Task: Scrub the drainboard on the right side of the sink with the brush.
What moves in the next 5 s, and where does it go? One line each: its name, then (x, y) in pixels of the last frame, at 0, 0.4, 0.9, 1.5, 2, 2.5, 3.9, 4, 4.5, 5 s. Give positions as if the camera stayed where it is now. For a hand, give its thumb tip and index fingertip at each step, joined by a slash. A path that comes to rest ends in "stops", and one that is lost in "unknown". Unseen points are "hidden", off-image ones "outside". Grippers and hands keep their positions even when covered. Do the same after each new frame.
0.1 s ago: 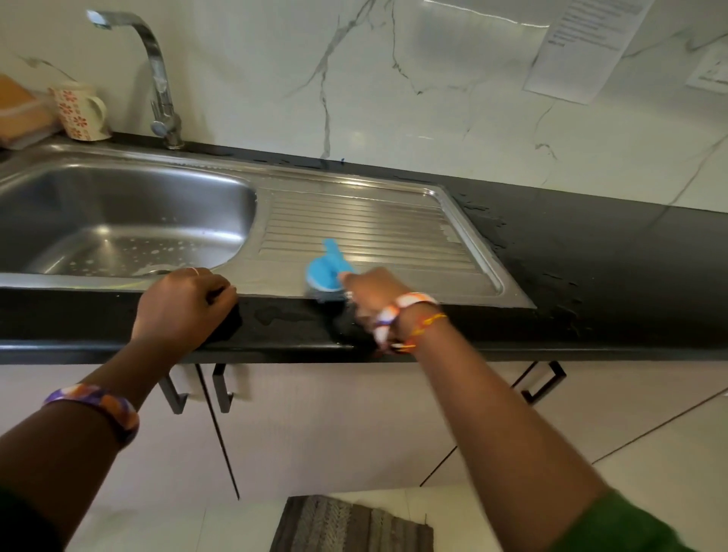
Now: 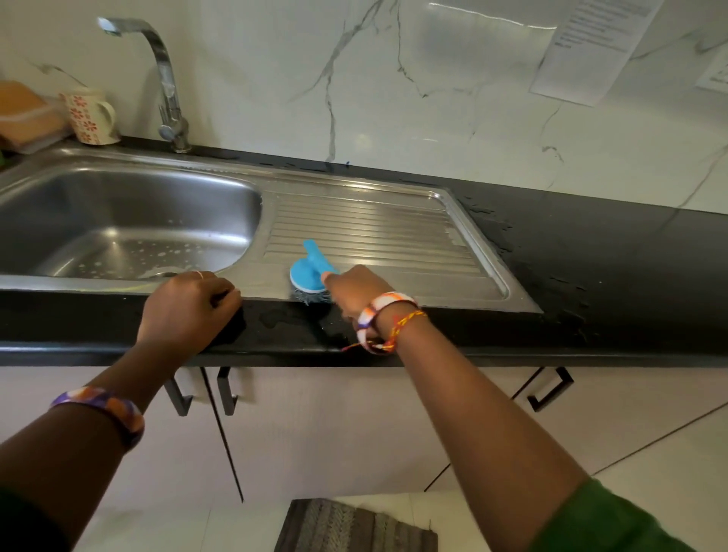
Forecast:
blue dish brush: (314, 273) (471, 275) (504, 271) (507, 262) (513, 253) (461, 203) (295, 213) (335, 217) (320, 233) (377, 236)
left hand: (235, 289)/(233, 296) (231, 286)/(227, 301) (230, 290)/(226, 304) (348, 274)/(350, 275) (425, 248)/(429, 224) (418, 218)/(410, 211) (275, 250)/(264, 239) (265, 255)/(255, 245) (270, 271)/(267, 261) (254, 265)/(253, 246)
right hand: (377, 274)/(400, 291) (441, 282)/(449, 289) (508, 276)/(517, 286) (508, 259)/(509, 245) (520, 262)/(515, 245) (468, 216)/(466, 203) (318, 218)/(307, 219) (347, 221)/(337, 222) (339, 242)/(329, 231) (391, 238)/(387, 244)

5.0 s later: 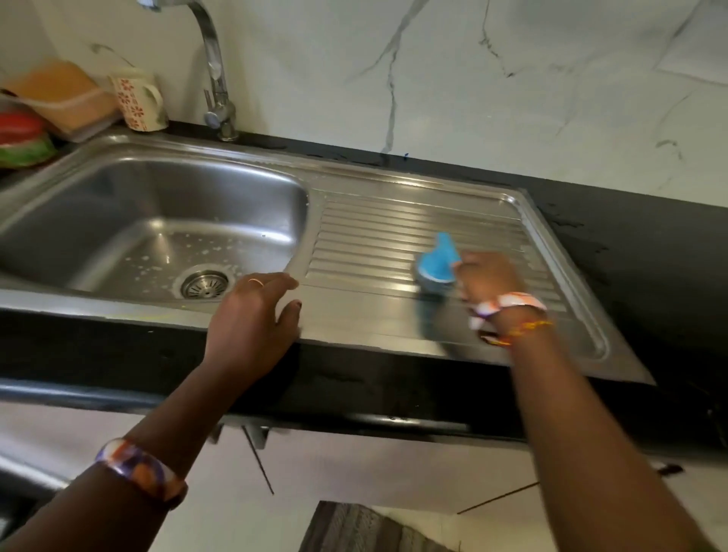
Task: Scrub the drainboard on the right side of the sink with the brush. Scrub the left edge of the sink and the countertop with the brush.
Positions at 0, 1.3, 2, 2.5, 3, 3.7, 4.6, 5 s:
blue dish brush: (440, 263) (127, 276) (23, 259) outside outside (11, 64) (312, 269) (279, 265)
left hand: (293, 299)/(293, 273) outside outside outside outside outside (76, 285)/(78, 272) (65, 280)/(73, 276)
right hand: (458, 268)/(451, 272) (126, 286)/(134, 268) (42, 262)/(40, 244) outside outside (47, 82)/(27, 73) (318, 271)/(325, 270) (284, 263)/(291, 259)

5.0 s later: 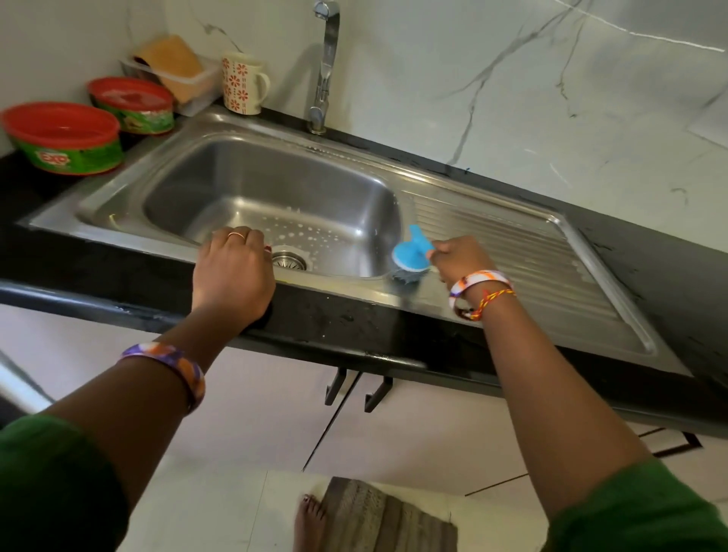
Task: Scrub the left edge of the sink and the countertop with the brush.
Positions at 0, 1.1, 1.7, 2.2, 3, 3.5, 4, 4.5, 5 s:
blue dish brush: (416, 254) (333, 247) (360, 259) (352, 256) (351, 247) (386, 243) (359, 239) (265, 222) (222, 222)
left hand: (260, 246)/(252, 243) (253, 239)/(251, 237) (130, 268)/(47, 247) (107, 285)/(84, 318) (93, 285)/(81, 321) (89, 285)/(77, 320) (88, 286)/(76, 320) (88, 285)/(77, 321) (83, 289)/(82, 327)
right hand: (428, 252)/(423, 250) (368, 249)/(358, 242) (376, 261)/(358, 253) (364, 254)/(344, 255) (367, 237)/(349, 235) (381, 232)/(365, 239) (373, 232)/(350, 237) (304, 229)/(279, 220) (245, 226)/(240, 236)

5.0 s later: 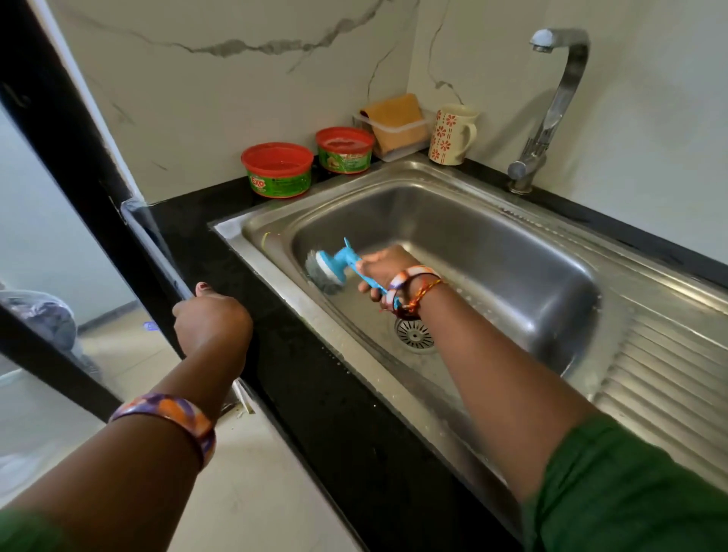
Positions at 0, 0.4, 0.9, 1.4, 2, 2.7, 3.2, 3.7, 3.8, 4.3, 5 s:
blue dish brush: (342, 263) (363, 295) (343, 294) (461, 383) (452, 328) (363, 265) (371, 262) (344, 278) (393, 255) (510, 332) (346, 282)
right hand: (362, 274)/(354, 283) (382, 294)/(385, 301) (353, 293)/(359, 298) (448, 376)/(470, 376) (459, 327)/(465, 317) (380, 272)/(386, 267) (380, 269)/(385, 265) (366, 277)/(362, 273) (402, 264)/(405, 260) (496, 312)/(492, 308) (357, 280)/(355, 276)

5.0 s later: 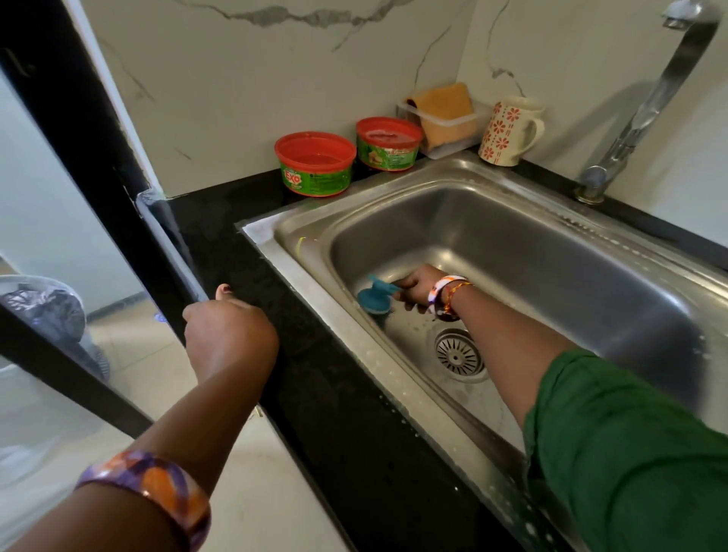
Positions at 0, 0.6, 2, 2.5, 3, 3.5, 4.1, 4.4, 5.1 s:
blue dish brush: (382, 295) (434, 271) (391, 284) (361, 260) (324, 241) (334, 208) (307, 210) (315, 215) (330, 199)
left hand: (219, 297)/(213, 317) (212, 288)/(206, 308) (203, 269)/(204, 294) (206, 270)/(204, 292) (207, 270)/(207, 289) stops
right hand: (396, 293)/(392, 288) (442, 279)/(443, 272) (403, 280)/(388, 279) (361, 254)/(354, 260) (331, 252)/(332, 244) (336, 219)/(342, 208) (311, 212)/(313, 218) (323, 214)/(323, 222) (330, 206)/(336, 209)

